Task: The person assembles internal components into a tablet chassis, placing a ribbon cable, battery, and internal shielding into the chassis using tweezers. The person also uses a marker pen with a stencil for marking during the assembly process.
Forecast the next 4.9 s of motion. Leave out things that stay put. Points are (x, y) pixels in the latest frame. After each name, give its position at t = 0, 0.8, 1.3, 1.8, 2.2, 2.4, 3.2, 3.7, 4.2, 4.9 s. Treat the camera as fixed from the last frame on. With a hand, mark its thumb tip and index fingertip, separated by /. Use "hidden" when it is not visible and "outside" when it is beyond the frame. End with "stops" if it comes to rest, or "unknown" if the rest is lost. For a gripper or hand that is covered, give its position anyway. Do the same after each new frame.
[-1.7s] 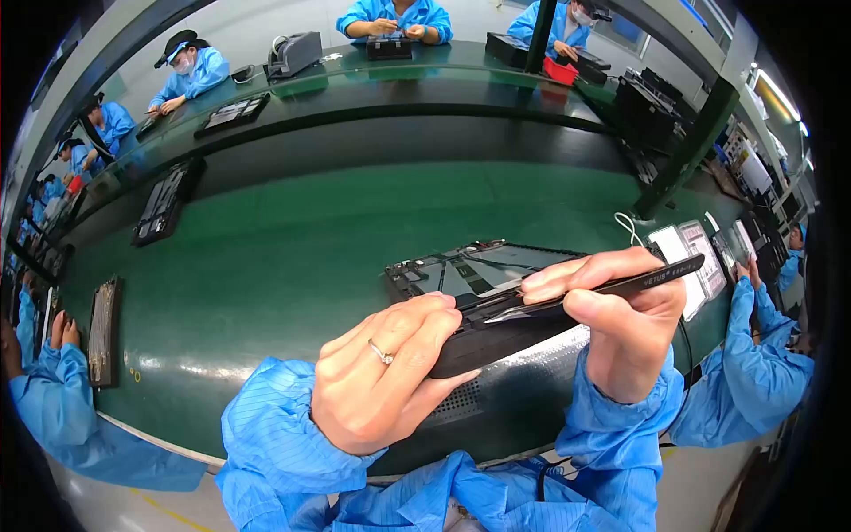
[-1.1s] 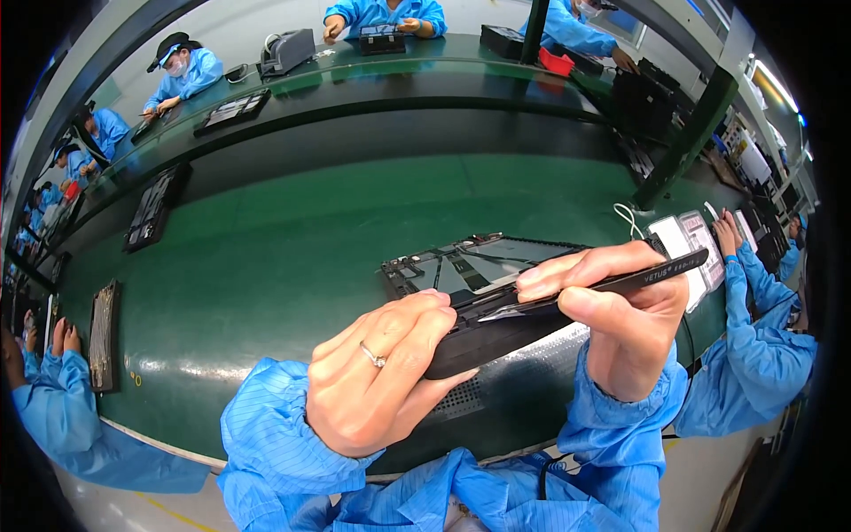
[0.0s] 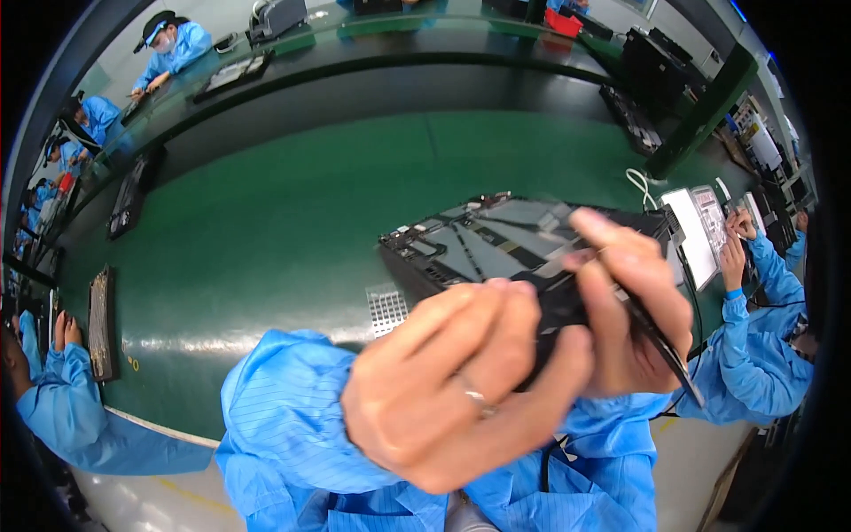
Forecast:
black tweezers: (641, 319) (628, 177) (702, 307) (547, 333) (543, 338) (539, 338) (580, 331) (578, 330) stops
black tablet chassis: (519, 259) (538, 241) (521, 269) (512, 262) (506, 270) (503, 271) (520, 304) (519, 304) (515, 306) (510, 305)
left hand: (526, 366)/(565, 330) (432, 280)/(458, 218) (450, 325)/(476, 291) (463, 328)/(472, 315) (459, 331)/(465, 319) (456, 332)/(462, 320) (449, 365)/(458, 330) (448, 368)/(456, 337) (445, 370)/(453, 338) (441, 369)/(451, 338)
right hand: (595, 277)/(615, 245) (645, 182)/(631, 169) (720, 295)/(706, 266) (522, 340)/(520, 326) (517, 344)/(516, 333) (513, 343)/(513, 331) (582, 334)/(579, 315) (570, 333)/(571, 316) (566, 330)/(567, 316) (564, 330)/(562, 316)

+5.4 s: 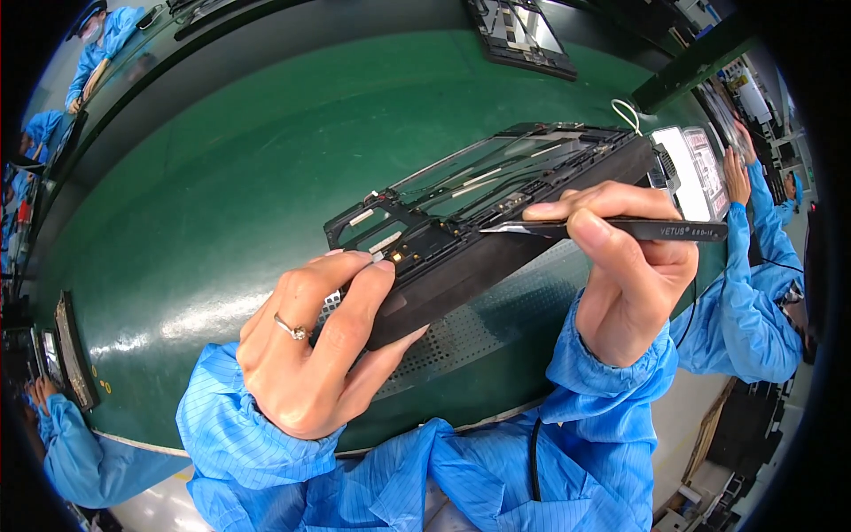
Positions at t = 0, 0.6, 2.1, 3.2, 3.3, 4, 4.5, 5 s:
black tweezers: (605, 229) (565, 342) (500, 257) (471, 263) (472, 264) (520, 110) (452, 53) (586, 85)
black tablet chassis: (485, 213) (477, 214) (192, 112) stops
black tablet chassis: (521, 33) (521, 33) (521, 33) (521, 33) (521, 33) (521, 33) (392, 33) (484, 26)
left hand: (392, 330)/(379, 268) (381, 333)/(378, 272) (316, 195)/(304, 168) (381, 348)/(401, 297) (381, 349)/(401, 298) (378, 301)/(389, 243) (368, 110)/(342, 70) (398, 128)/(405, 87)
right hand: (589, 230)/(586, 205) (541, 303)/(577, 292) (478, 267)/(477, 248) (446, 266)/(442, 256) (446, 268)/(442, 257) (513, 105)/(501, 98) (449, 47)/(444, 47) (595, 82)/(582, 79)

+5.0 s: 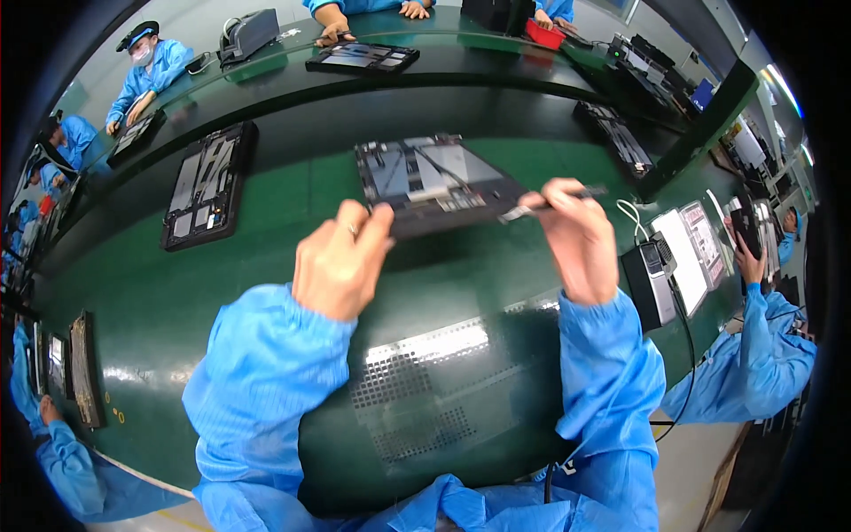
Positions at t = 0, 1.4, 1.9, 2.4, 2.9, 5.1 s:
black tweezers: (556, 202) (669, 352) (687, 335) (688, 325) (692, 318) (701, 297)
black tablet chassis: (436, 184) (614, 357) (647, 332) (657, 318) (669, 303) (687, 273)
left hand: (378, 245)/(384, 211) (528, 395)/(544, 362) (556, 382)/(573, 346) (566, 371)/(582, 336) (577, 359)/(609, 338) unknown
right hand: (565, 197)/(552, 196) (649, 360)/(652, 344) (668, 343)/(673, 328) (672, 334)/(674, 318) (677, 329)/(680, 310) (686, 306)/(693, 293)

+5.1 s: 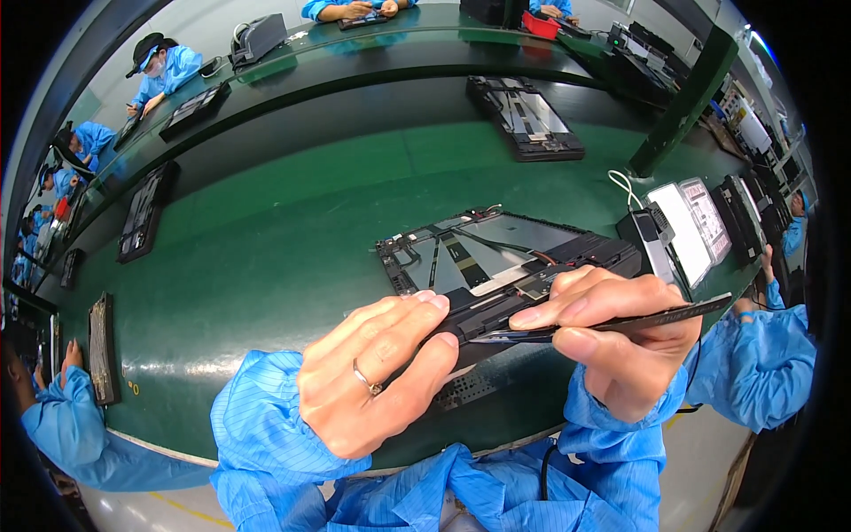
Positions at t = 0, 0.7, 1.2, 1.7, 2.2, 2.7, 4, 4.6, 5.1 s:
black tweezers: (605, 325) (628, 309) (705, 218) (642, 186) (588, 333) (559, 360) (624, 258) (629, 253) (633, 252)
black tablet chassis: (499, 277) (516, 273) (581, 245) (559, 229) (514, 275) (515, 280) (547, 252) hidden hidden
right hand: (566, 340)/(577, 316) (602, 324)/(609, 303) (689, 195)/(691, 176) (657, 189)/(649, 178) (583, 333)/(577, 322) (536, 374)/(531, 365) (623, 260)/(612, 244) (624, 255)/(617, 240) (625, 256)/(618, 240)

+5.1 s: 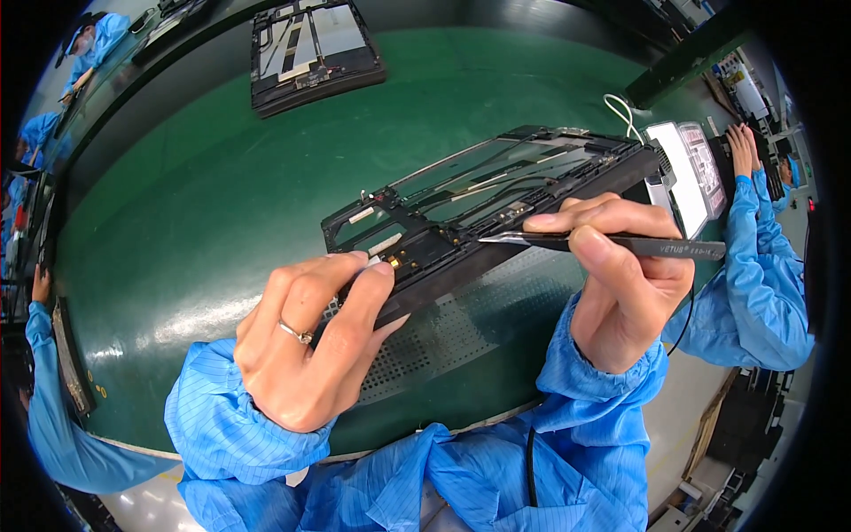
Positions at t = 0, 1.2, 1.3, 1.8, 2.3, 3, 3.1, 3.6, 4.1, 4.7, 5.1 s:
black tweezers: (605, 243) (570, 321) (557, 312) (538, 279) (512, 267) (455, 264) (451, 264) (444, 268) (445, 267) (438, 53) (382, 46)
black tablet chassis: hidden (141, 93) (144, 93) (100, 166) stops
black tablet chassis: (314, 56) (314, 56) (314, 56) (247, 76) (351, 82) (412, 79) (412, 79) (412, 79) (412, 79) (412, 79) (304, 48)
right hand: (592, 246)/(583, 220) (538, 304)/(562, 284) (520, 294)/(537, 276) (504, 271)/(512, 251) (480, 275)/(488, 257) (423, 272)/(420, 261) (420, 274)/(417, 260) (418, 276)/(415, 262) (420, 276)/(418, 266) (426, 49)/(426, 46) (370, 44)/(369, 41)

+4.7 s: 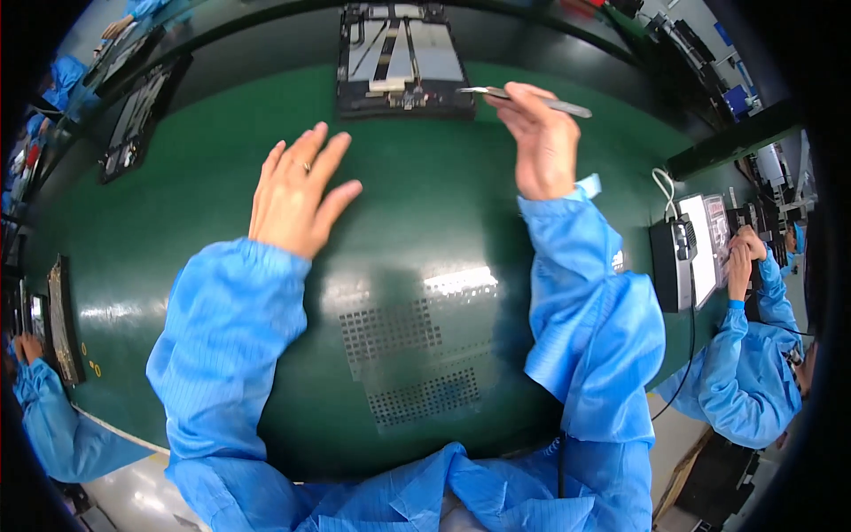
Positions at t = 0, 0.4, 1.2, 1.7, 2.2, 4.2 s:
black tweezers: (527, 100) (472, 76) (742, 328) (703, 432) (692, 441) (679, 471)
black tablet chassis: (402, 60) (391, 56) (633, 345) (621, 434) (608, 440) (579, 467)
left hand: (348, 192)/(344, 138) (356, 136)/(331, 82) (459, 390)/(473, 324) (493, 431)/(508, 395) (487, 434)/(503, 404) (461, 447)/(471, 440)
right hand: (517, 93)/(515, 89) (461, 71)/(458, 67) (761, 337)/(760, 316) (683, 440)/(705, 411) (660, 445)/(682, 428) (635, 481)/(658, 460)

